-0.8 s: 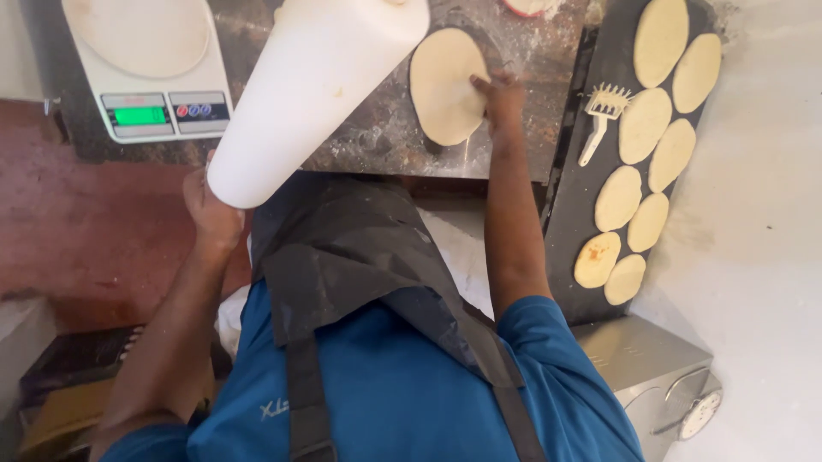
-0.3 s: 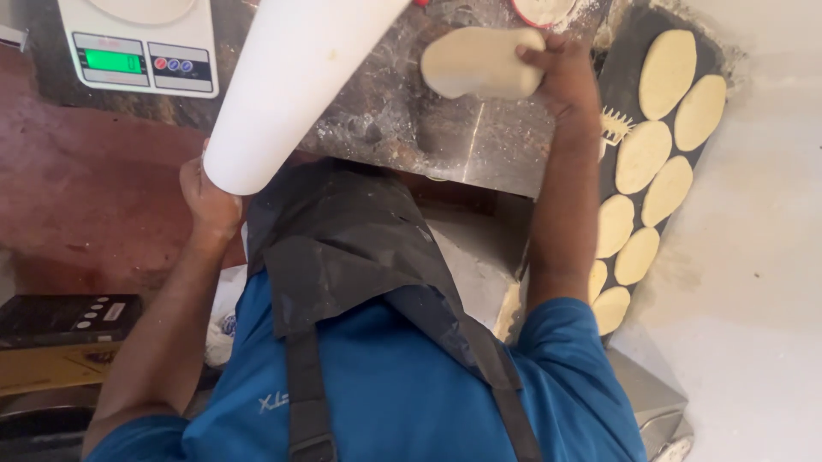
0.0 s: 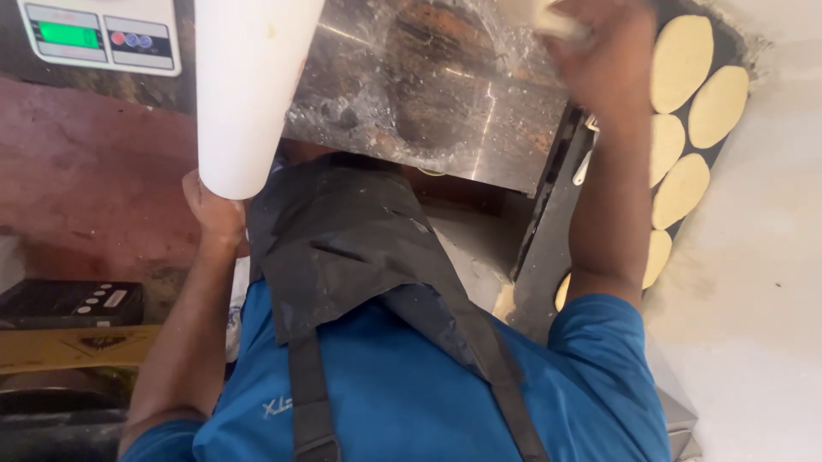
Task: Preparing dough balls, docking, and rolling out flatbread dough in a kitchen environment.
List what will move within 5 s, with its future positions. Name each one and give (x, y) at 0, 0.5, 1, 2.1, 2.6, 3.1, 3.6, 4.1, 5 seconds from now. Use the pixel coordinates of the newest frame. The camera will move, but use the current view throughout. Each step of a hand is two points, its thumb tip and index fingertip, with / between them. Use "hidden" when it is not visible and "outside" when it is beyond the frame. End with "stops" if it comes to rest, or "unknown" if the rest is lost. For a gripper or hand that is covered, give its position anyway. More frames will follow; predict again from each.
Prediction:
white rolling pin: (254, 71) (273, 108) (394, 106) (438, 136) (460, 122) (478, 111) (579, 107) (561, 132) (561, 132)
flattened dough round: (555, 18) (436, 80) (421, 101) (421, 101) (421, 101) (421, 101) (405, 63) (402, 40) (438, 146)
left hand: (212, 161)/(236, 173) (253, 198)/(269, 201) (302, 137)/(304, 161) (352, 106)/(337, 134) unknown
right hand: (538, 44)/(553, 16) (405, 130)/(439, 76) (522, 109)/(507, 86) (558, 90)/(545, 103) unknown

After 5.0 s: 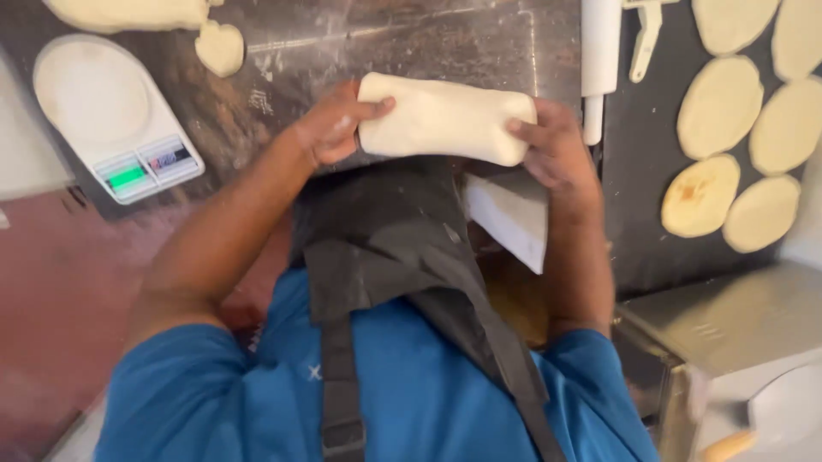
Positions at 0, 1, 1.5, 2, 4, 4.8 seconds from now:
flattened dough round: (446, 119) (504, 217) (439, 228) (386, 193) (585, 337) (540, 315)
metal pizza peel with wooden handle: (786, 421) (786, 421) (768, 453) (749, 273) (520, 334) (520, 334)
left hand: (390, 105)/(407, 95) (573, 264)/(588, 253) (507, 262)/(514, 245) (430, 208)/(436, 194) (567, 400)/(581, 382) (515, 370)/(537, 371)
right hand: (508, 118)/(500, 110) (602, 294)/(592, 278) (731, 452)/(724, 431) (610, 299)/(604, 286) unknown

